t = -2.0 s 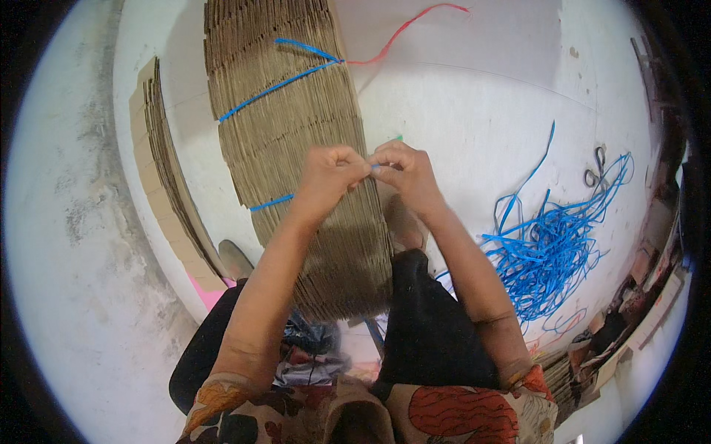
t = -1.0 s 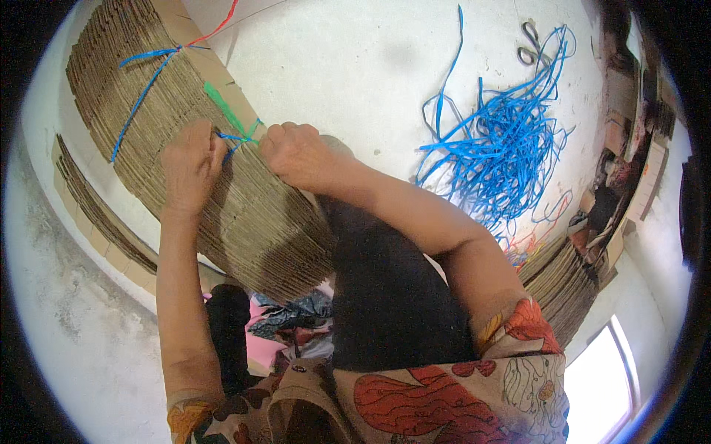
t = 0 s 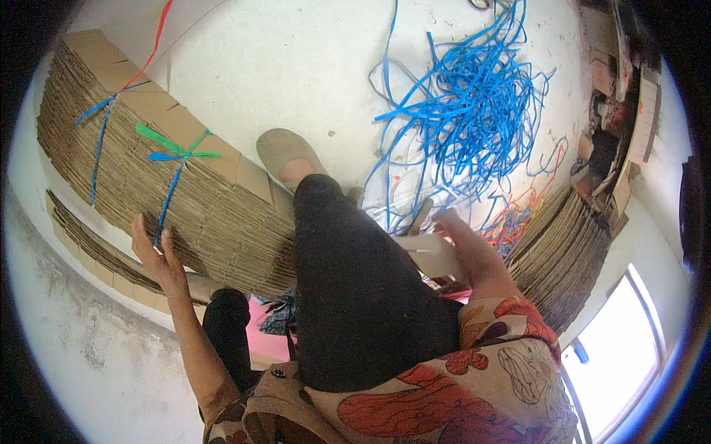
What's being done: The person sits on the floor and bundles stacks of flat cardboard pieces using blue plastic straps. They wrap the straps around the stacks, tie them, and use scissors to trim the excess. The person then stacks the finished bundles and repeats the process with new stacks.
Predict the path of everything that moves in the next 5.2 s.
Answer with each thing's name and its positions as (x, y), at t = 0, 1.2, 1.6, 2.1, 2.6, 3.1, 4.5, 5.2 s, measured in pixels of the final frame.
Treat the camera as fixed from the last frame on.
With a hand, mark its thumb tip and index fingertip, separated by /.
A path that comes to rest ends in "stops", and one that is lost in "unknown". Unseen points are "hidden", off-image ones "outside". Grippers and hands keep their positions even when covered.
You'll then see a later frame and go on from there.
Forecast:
tied bundle of flat cardboard: (161, 178) (161, 178) (161, 178) (161, 178) (161, 178) (161, 178) (148, 167) hidden
scissors: (481, 3) (432, 20) outside (233, 49) (229, 81) (172, 78) (276, 88) (276, 88)
red strap end: (157, 40) (157, 40) (157, 40) (157, 40) (142, 13) (147, 1) hidden hidden
left hand: (166, 228)/(143, 213) (147, 222)/(128, 208) (205, 124)/(177, 86) (228, 110)/(217, 87) (141, 40)/(140, 49) (152, 21)/(147, 29) (158, 218)/(155, 207) (97, 410)/(92, 384)
right hand: (439, 220)/(438, 221) (452, 40)/(460, 23) (373, 4)/outside (238, 84)/(220, 55) (219, 101)/(225, 83) (151, 99)/(172, 79) (181, 127)/(204, 102) unknown

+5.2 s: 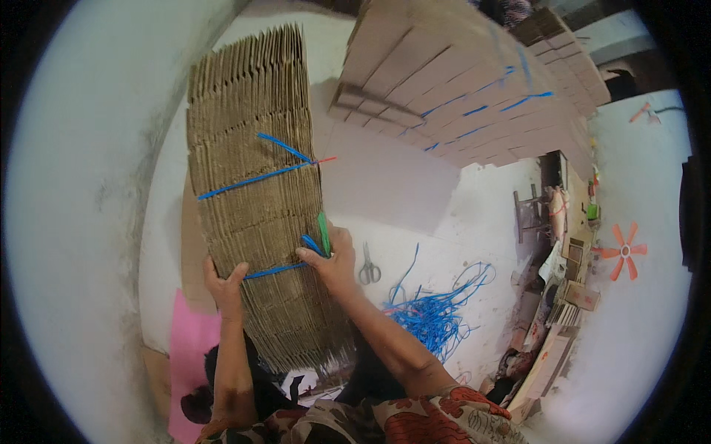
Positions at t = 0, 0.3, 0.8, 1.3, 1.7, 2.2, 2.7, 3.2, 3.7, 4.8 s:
tied bundle of flat cardboard: (262, 205) outside (574, 29) (561, 45) (547, 46) (548, 47) (547, 61) (520, 43) (563, 89) (563, 89)
blue strap with green end: (289, 268) (372, 163) (556, 26) (542, 25) (526, 36) (531, 37) (530, 40) (498, 18) (537, 41) (537, 41)
left hand: (242, 262)/(221, 248) (201, 64)/(160, 16) outside (517, 4)/outside (507, 18)/(498, 5) (488, 102)/(521, 107) (500, 41)/(542, 31) (491, 28)/(516, 9) (435, 85)/(444, 94) (401, 110)/(411, 115)
right hand: (300, 251)/(323, 219) (419, 119)/(405, 102) (550, 45)/(528, 59) (543, 49)/(529, 61) (528, 60)/(511, 66) (328, 268)/(338, 272) (293, 308)/(300, 313) (298, 297)/(302, 303) (296, 302)/(300, 309) (297, 306)/(303, 312)

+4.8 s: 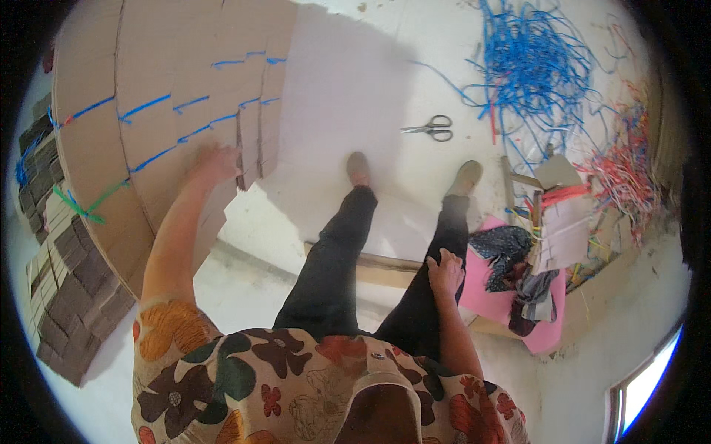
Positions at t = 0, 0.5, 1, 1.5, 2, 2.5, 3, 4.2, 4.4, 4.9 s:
right hand: (432, 261)/(444, 252) (485, 244)/(488, 239) (547, 195)/(544, 194) (475, 263)/(474, 259) (501, 237)/(495, 237) (528, 208)/(525, 206) (545, 133)/(536, 133) (613, 188)/(605, 186) (629, 160)/(624, 152) (648, 148)/(643, 144)

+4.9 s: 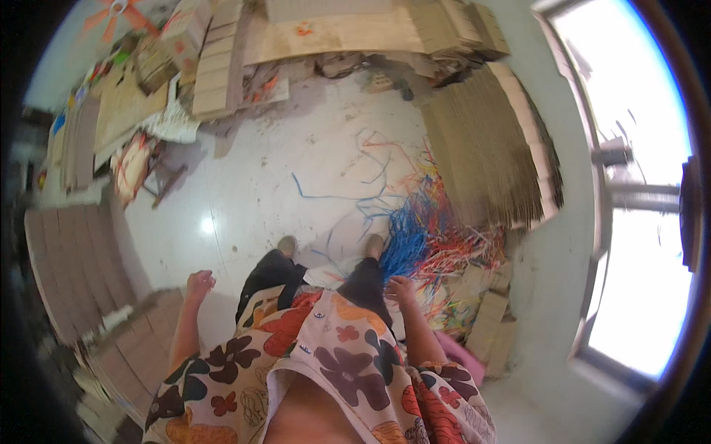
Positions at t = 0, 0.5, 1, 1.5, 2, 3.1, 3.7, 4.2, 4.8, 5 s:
low stool with cardboard seat: (375, 347) (375, 347) (375, 347) (375, 347) (376, 351) (399, 320) (382, 326) (376, 265) hidden hidden
long blue strap: hidden hidden hidden hidden (339, 197) (339, 197) (339, 197) (339, 197) (419, 220) (417, 279)
left hand: (220, 278)/(222, 271) (318, 350)/(313, 345) (333, 346)/(326, 345) (433, 307)/(430, 308) (384, 350)/(380, 356) (419, 285)/(417, 286) (391, 318)/(386, 316) (349, 271)/(338, 262) (370, 274)/(368, 270) (423, 286)/(420, 274)
right hand: (399, 284)/(397, 281) (386, 229)/(388, 232) (329, 186)/(330, 188) (322, 199)/(325, 197) (404, 238)/(387, 219) (412, 229)/(405, 213) (414, 220)/(413, 216) (373, 207)/(372, 198) (424, 231)/(425, 229) (427, 277)/(427, 276)

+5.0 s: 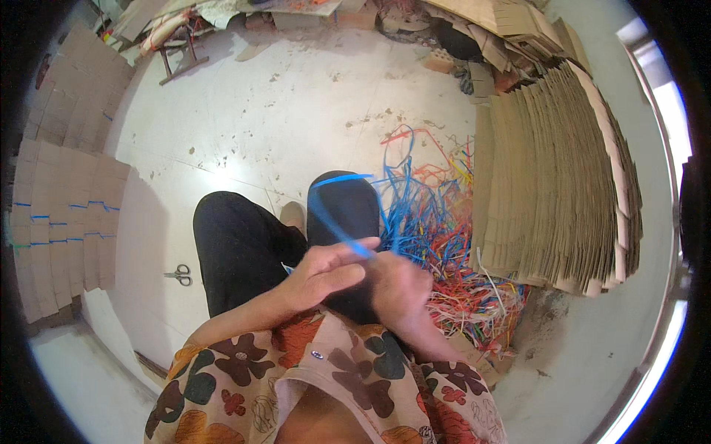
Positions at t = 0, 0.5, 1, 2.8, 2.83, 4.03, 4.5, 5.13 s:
long blue strap: (350, 242) (266, 228) (208, 311) (182, 223) (187, 230) (169, 214) (159, 214) (94, 126)
long blue strap: hidden hidden hidden (138, 156) (136, 156) (196, 146) (190, 137) outside
left hand: (353, 260)/(364, 241) (68, 130)/(74, 130) (24, 185)/(31, 181) (108, 207)/(125, 193) (104, 205)/(121, 190) (67, 240)/(70, 237) (53, 258)/(55, 250) (26, 213)/(31, 204)
right hand: (376, 262)/(378, 261) (436, 280)/(433, 275) (425, 223)/(424, 214) (183, 220)/(182, 218) (185, 233)/(185, 235) (368, 136)/(376, 145) (418, 106)/(428, 122) unknown

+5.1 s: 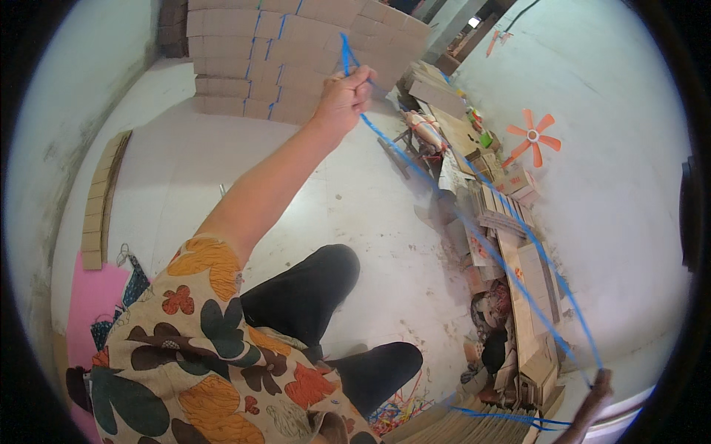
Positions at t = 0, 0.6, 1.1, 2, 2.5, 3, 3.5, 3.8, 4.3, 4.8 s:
long blue strap: (472, 228) (395, 304) (343, 315) (340, 333) (340, 333) (340, 333) (340, 333) (340, 333) hidden hidden
long blue strap: (522, 222) (399, 281) (350, 295) (351, 335) (375, 300) (383, 299) (379, 304) (379, 304) (379, 304) hidden
left hand: (367, 70)/(373, 79) (371, 172)/(372, 176) (334, 207)/(333, 209) (349, 280)/(358, 276) (348, 261)/(349, 259) (347, 261)/(358, 257) (362, 323)/(363, 318) (418, 349)/(408, 338) (530, 413)/(534, 415) outside
right hand: (599, 375)/(594, 380) (479, 399)/(479, 401) (417, 368)/(410, 374) (407, 368)/(403, 369) (416, 365)/(423, 361) (429, 381)/(431, 383) (411, 404)/(407, 401) (411, 434)/(413, 435) (421, 436)/(411, 439) outside

